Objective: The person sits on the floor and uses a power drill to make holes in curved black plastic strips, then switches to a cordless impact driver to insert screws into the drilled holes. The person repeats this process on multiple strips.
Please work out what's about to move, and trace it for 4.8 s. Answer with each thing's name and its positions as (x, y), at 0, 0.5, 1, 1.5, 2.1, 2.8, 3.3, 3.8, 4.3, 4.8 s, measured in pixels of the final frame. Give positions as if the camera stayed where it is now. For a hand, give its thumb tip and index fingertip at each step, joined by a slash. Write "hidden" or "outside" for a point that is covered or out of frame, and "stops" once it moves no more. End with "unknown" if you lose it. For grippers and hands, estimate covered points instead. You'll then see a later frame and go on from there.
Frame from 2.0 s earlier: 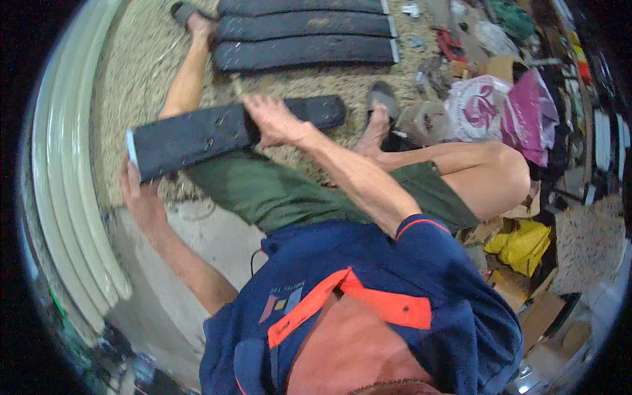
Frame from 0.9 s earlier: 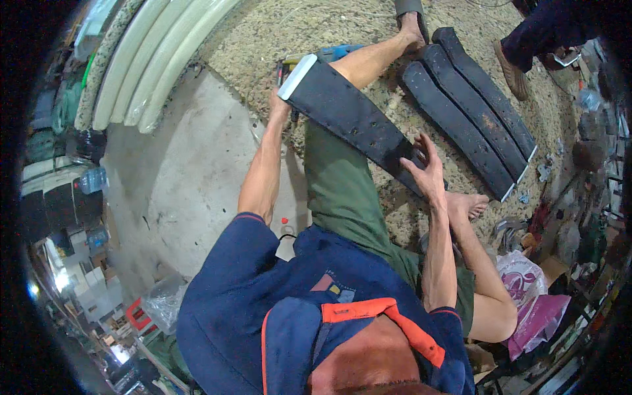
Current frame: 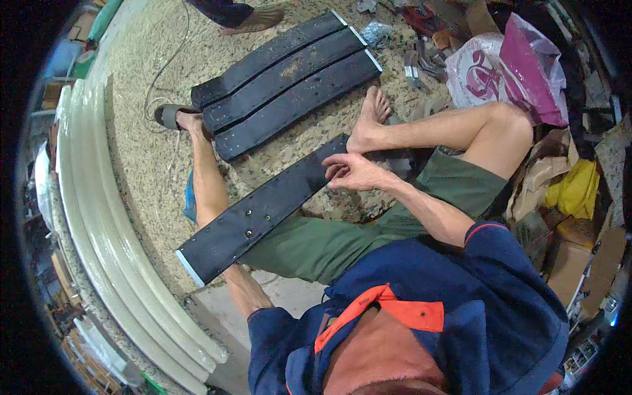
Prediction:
blue corded power drill: (191, 197) (151, 249) (170, 377) (320, 343) (416, 196) (412, 190) (409, 187) (406, 181) (404, 178) (406, 173)
left hand: (208, 202)/(201, 205) (171, 244)/(171, 248) (180, 378)/(149, 386) (302, 312)/(297, 273) (374, 162)/(395, 163) (372, 162)/(390, 161) (373, 162)/(386, 161) (365, 158)/(379, 158) (363, 157)/(377, 157) (363, 152)/(378, 153)
right hand: (332, 187)/(326, 166) (336, 192)/(323, 171) (280, 312)/(209, 279) (391, 275)/(373, 240) (443, 255)/(445, 238) (434, 238)/(440, 223) (430, 231)/(439, 222) (431, 224)/(438, 210) (429, 222)/(435, 204) (427, 219)/(438, 195)

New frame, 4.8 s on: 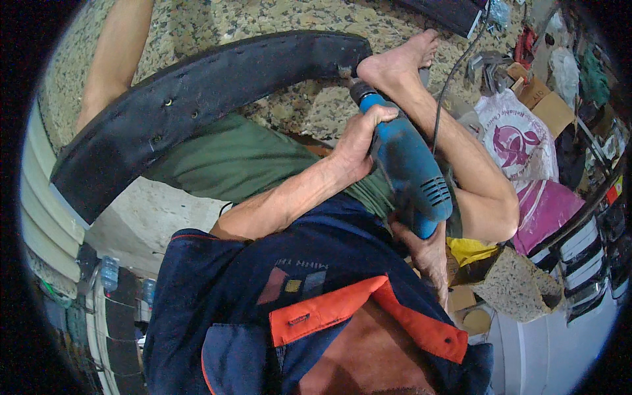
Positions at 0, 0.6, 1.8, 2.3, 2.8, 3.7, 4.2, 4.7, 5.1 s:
blue corded power drill: (408, 165) (406, 163) (400, 158) (397, 152) (394, 144) (417, 169) (415, 164) (415, 163) (409, 160)
left hand: (393, 108)/(399, 115) (390, 109)/(396, 117) (384, 101)/(389, 109) (381, 96)/(385, 103) (377, 88)/(379, 93) (408, 118)/(409, 125) (407, 111)/(409, 119) (406, 111)/(406, 119) (400, 105)/(402, 113)
right hand: (392, 227)/(410, 202) (388, 225)/(409, 203) (386, 216)/(403, 204) (386, 210)/(396, 204) (385, 200)/(392, 194) (400, 229)/(403, 216) (398, 222)/(401, 210) (398, 219)/(405, 204) (397, 215)/(409, 199)

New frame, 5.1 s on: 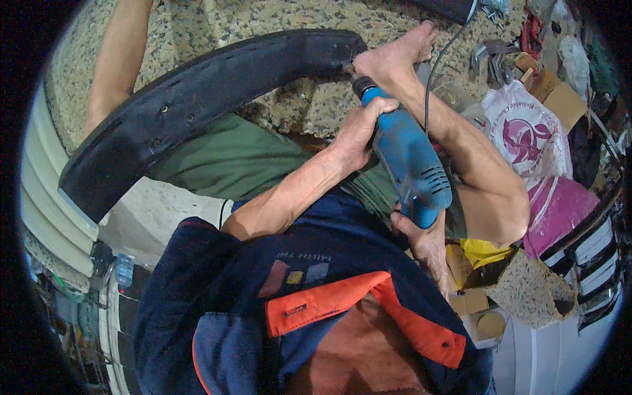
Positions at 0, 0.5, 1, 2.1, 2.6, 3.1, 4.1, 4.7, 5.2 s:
blue corded power drill: (408, 157) (407, 150) (401, 145) (425, 147) (423, 141) (426, 134) (425, 112) (430, 136) (421, 141)
left hand: (393, 99)/(399, 108) (389, 93)/(394, 101) (383, 87)/(390, 96) (411, 86)/(414, 104) (407, 82)/(414, 99) (401, 74)/(410, 86) (393, 53)/(402, 67) (405, 74)/(410, 83) (398, 83)/(406, 94)
right hand: (397, 214)/(411, 197) (389, 213)/(414, 199) (387, 203)/(410, 191) (411, 217)/(415, 198) (412, 213)/(423, 185) (412, 206)/(432, 186) (417, 184)/(440, 167) (423, 199)/(429, 190) (413, 218)/(421, 196)

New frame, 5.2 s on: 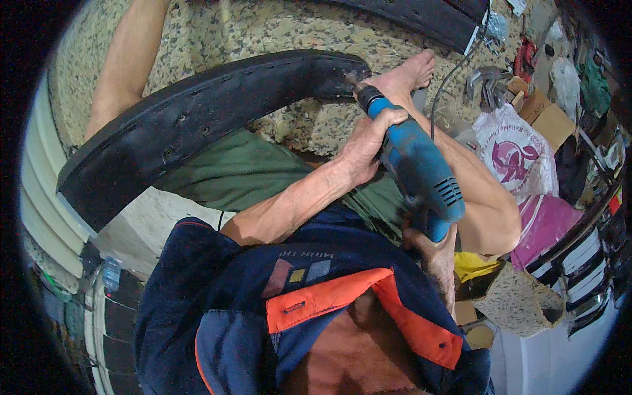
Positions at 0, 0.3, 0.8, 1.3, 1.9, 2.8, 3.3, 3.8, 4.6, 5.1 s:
blue corded power drill: (419, 165) (418, 163) (417, 160) (420, 148) (410, 136) (418, 213) (617, 243) (596, 107) (517, 17) (518, 14)
left hand: (402, 112)/(407, 121) (400, 106)/(406, 117) (397, 103)/(404, 114) (393, 89)/(400, 98) (383, 79)/(390, 90) (409, 138)/(442, 122) (395, 153)/(426, 98) (293, 117)/(305, 87) (311, 113)/(314, 96) (312, 107)/(315, 95)
right hand: (409, 234)/(416, 214) (408, 231)/(417, 208) (407, 226)/(420, 196) (416, 221)/(432, 200) (405, 199)/(424, 187) (449, 282)/(440, 195) (601, 226)/(623, 169) unknown

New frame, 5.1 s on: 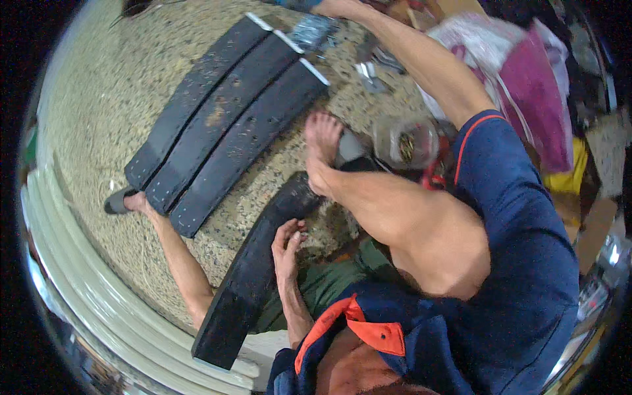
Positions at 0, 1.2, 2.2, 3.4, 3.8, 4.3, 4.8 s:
blue corded power drill: (296, 4) (322, 5) stops
left hand: (298, 233)/(296, 221) (355, 214)/(353, 204) (364, 163)/(370, 159) (349, 170)/(361, 170) (353, 161)/(380, 168) (378, 180)/(391, 173) (348, 221)/(348, 219)
right hand: (311, 9)/outside (381, 139)/(384, 132) (395, 155)/(395, 146) (493, 212)/(496, 208) (465, 190)/(477, 180) (421, 134)/(421, 129) (432, 164)/(443, 158)

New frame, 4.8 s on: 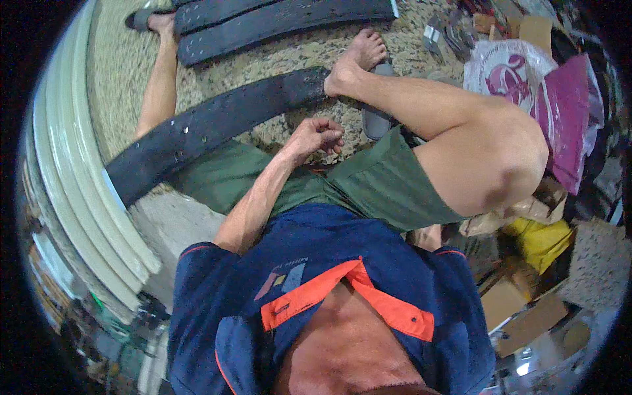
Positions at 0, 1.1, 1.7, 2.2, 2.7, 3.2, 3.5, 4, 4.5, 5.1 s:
red cordless impact driver: hidden (338, 172) (321, 112) (315, 90) (313, 85) (310, 83) (310, 81) (317, 82) (321, 86) (331, 110)
handful of brass screw inserts: hidden (280, 90) (276, 95) (321, 97) (324, 97) (325, 100) hidden hidden hidden (303, 87)
left hand: (340, 133)/(340, 133) (263, 74)/(285, 68) (268, 74)/(282, 76) (317, 85)/(322, 82) (319, 89)/(323, 82) (319, 90)/(326, 82) (319, 92)/(324, 89) (316, 78)/(319, 83) (318, 73)/(318, 78) (299, 65)/(309, 67)
right hand: (436, 151)/(447, 154) (372, 143)/(378, 119) (332, 130)/(337, 112) (334, 114)/(338, 92) (336, 110)/(337, 89) (335, 106)/(336, 89) (335, 104)/(333, 89) (337, 109)/(342, 90) (340, 104)/(343, 86) (337, 124)/(341, 117)

